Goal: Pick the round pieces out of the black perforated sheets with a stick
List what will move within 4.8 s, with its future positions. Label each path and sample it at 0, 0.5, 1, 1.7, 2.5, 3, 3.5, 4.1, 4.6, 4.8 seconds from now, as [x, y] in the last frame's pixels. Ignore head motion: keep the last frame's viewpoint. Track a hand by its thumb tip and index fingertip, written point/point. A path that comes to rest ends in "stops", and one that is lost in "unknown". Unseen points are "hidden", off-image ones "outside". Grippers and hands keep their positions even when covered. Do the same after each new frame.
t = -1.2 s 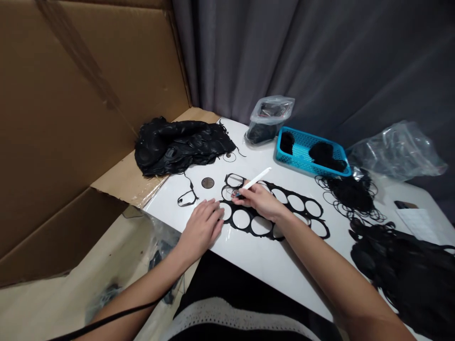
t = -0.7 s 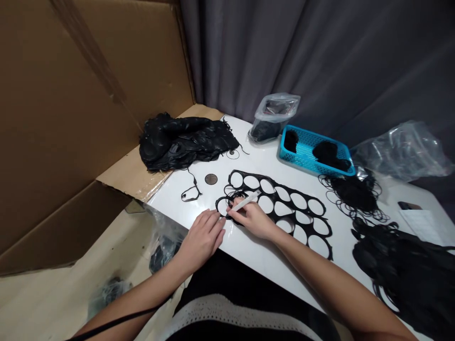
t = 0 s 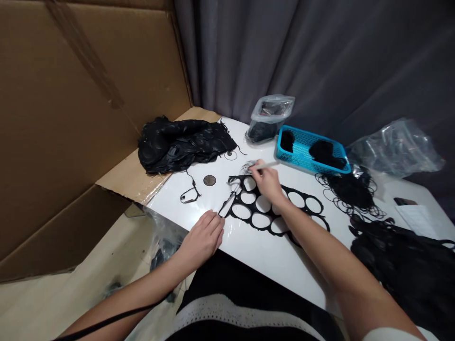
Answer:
white stick tool: [264, 167] [283, 169] [257, 213] [311, 178] [275, 184] [256, 204] [337, 180] [344, 202] [350, 200] [355, 197]
bunch of black rubber rings: [250, 169] [264, 179] [250, 207] [296, 181] [257, 188] [252, 192] [307, 181] [314, 201] [332, 200] [339, 199]
left hand: [223, 230]/[228, 223] [231, 231]/[237, 224] [235, 238]/[240, 226] [233, 237]/[241, 226] [238, 216]/[244, 206] [238, 215]/[245, 205] [238, 212]/[244, 206] [254, 203]/[257, 196] [252, 194]/[253, 200] [256, 196]/[256, 198]
right hand: [252, 169]/[253, 175] [261, 174]/[266, 177] [242, 217]/[251, 225] [291, 177]/[295, 184] [257, 189]/[264, 195] [244, 204]/[246, 211] [310, 175]/[313, 182] [330, 196]/[329, 199] [350, 194]/[351, 198] [357, 194]/[358, 197]

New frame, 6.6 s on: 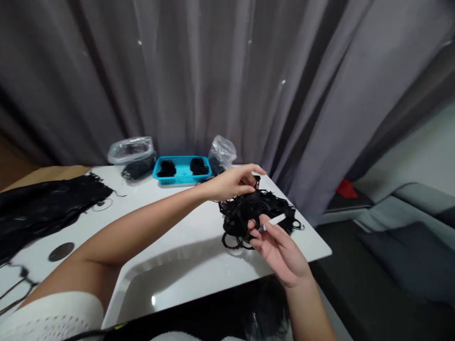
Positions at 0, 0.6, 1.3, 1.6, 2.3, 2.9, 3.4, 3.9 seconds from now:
white stick tool: [272, 223] [211, 207] [157, 208] [169, 210] [169, 194] [168, 181] [175, 178] [193, 153]
black perforated sheet with empty holes: [255, 205] [243, 217] hidden hidden hidden hidden hidden hidden
bunch of black rubber rings: [252, 227] [162, 223] [85, 187] [110, 189] [115, 195] [117, 185] [116, 180] [150, 158]
left hand: [255, 192]/[266, 180] [195, 224]/[205, 199] [138, 185]/[142, 165] [141, 220]/[139, 160] [149, 223]/[120, 164] [160, 206]/[169, 181] [161, 198]/[165, 180] [142, 184]/[147, 174]
right hand: [264, 223]/[264, 224] [199, 215]/[202, 220] [138, 222]/[142, 225] [154, 211]/[147, 217] [150, 214]/[132, 211] [157, 189]/[169, 197] [158, 187]/[169, 191] [183, 163]/[186, 164]

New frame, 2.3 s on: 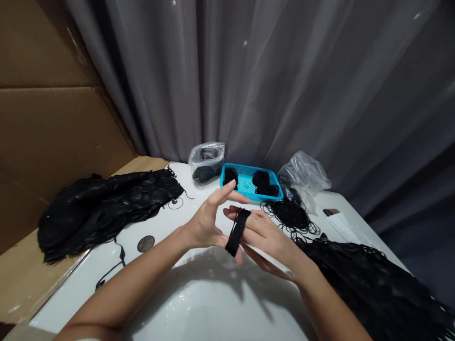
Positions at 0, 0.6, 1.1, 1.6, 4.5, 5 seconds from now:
white stick tool: [273, 229] [278, 212] [277, 205] [275, 164] hidden [283, 255]
bunch of black rubber rings: [237, 232] [242, 220] [244, 216] [260, 177] [264, 182] [264, 182]
black sheet filled with round pieces: hidden hidden hidden hidden [74, 199] [133, 214]
left hand: [246, 261]/[233, 181] [251, 235]/[255, 199] [248, 220]/[246, 194] [224, 194]/[225, 180] [67, 179]/[60, 173] [113, 180]/[106, 173]
right hand: [241, 244]/[225, 235] [268, 224]/[272, 232] [256, 212]/[263, 217] [259, 172]/[263, 175] unknown

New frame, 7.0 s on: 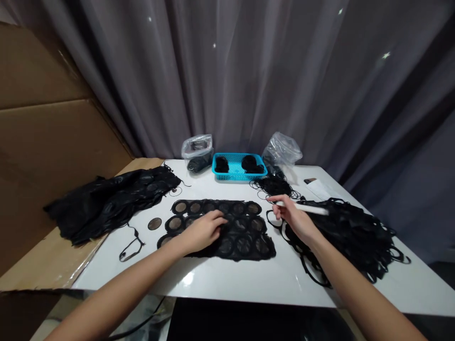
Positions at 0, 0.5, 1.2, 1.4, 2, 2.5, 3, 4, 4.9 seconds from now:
white stick tool: [304, 207] [266, 196] [266, 198] [266, 198] [283, 191] [275, 216] [274, 217] [286, 237] [275, 257]
left hand: [216, 228]/[227, 223] [250, 232]/[250, 214] unknown
right hand: [283, 195]/[269, 201] [252, 203]/[257, 207] [254, 204]/[255, 208] [254, 204]/[255, 208] [274, 191]/[273, 195] [261, 220]/[262, 226] [260, 221]/[260, 225] [269, 237]/[269, 243] [275, 240]/[267, 241]

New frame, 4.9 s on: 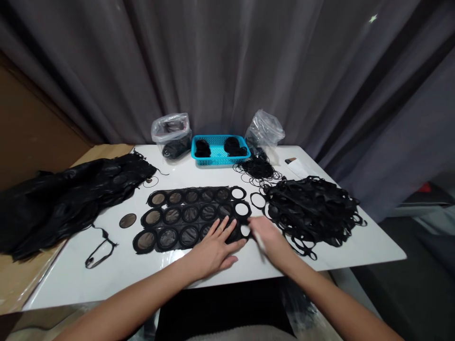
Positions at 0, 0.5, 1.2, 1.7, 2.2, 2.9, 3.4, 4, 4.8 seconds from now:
white stick tool: [259, 241] [248, 225] [236, 249] [243, 202] [237, 204] [236, 186] [231, 190] [232, 190] [255, 169]
left hand: [235, 258]/[247, 241] [219, 269]/[229, 244] [219, 268]/[231, 245] [220, 241]/[225, 223] unknown
right hand: [258, 225]/[251, 226] [234, 228]/[232, 233] [230, 242]/[226, 246] [233, 204]/[233, 208] [225, 212]/[229, 216] [227, 189]/[229, 194] [221, 195]/[224, 199] [221, 196]/[220, 199] [242, 169]/[243, 177]

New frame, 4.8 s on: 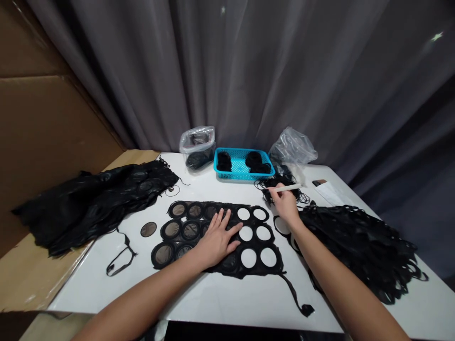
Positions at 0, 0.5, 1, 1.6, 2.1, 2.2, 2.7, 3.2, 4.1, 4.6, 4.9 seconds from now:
white stick tool: [283, 189] [240, 205] [239, 206] [246, 190] [221, 206] [221, 206] [216, 210] [204, 205] [197, 222] [189, 199] [186, 203]
left hand: [237, 242]/[241, 223] [225, 243]/[229, 224] [224, 244]/[228, 224] [219, 244]/[221, 221] [209, 245]/[212, 225] [209, 245]/[211, 225] [208, 244]/[212, 224] [195, 243]/[194, 222] [194, 243]/[194, 223] [180, 239]/[179, 222] [177, 240]/[177, 225]
right hand: [268, 187]/[267, 195] [228, 213]/[228, 216] [227, 214]/[229, 217] [238, 191]/[236, 194] [210, 215]/[212, 218] [210, 215]/[213, 219] [216, 208]/[213, 212] [194, 212]/[194, 216] [193, 214]/[192, 218] [181, 204]/[179, 208] [175, 213]/[176, 217]

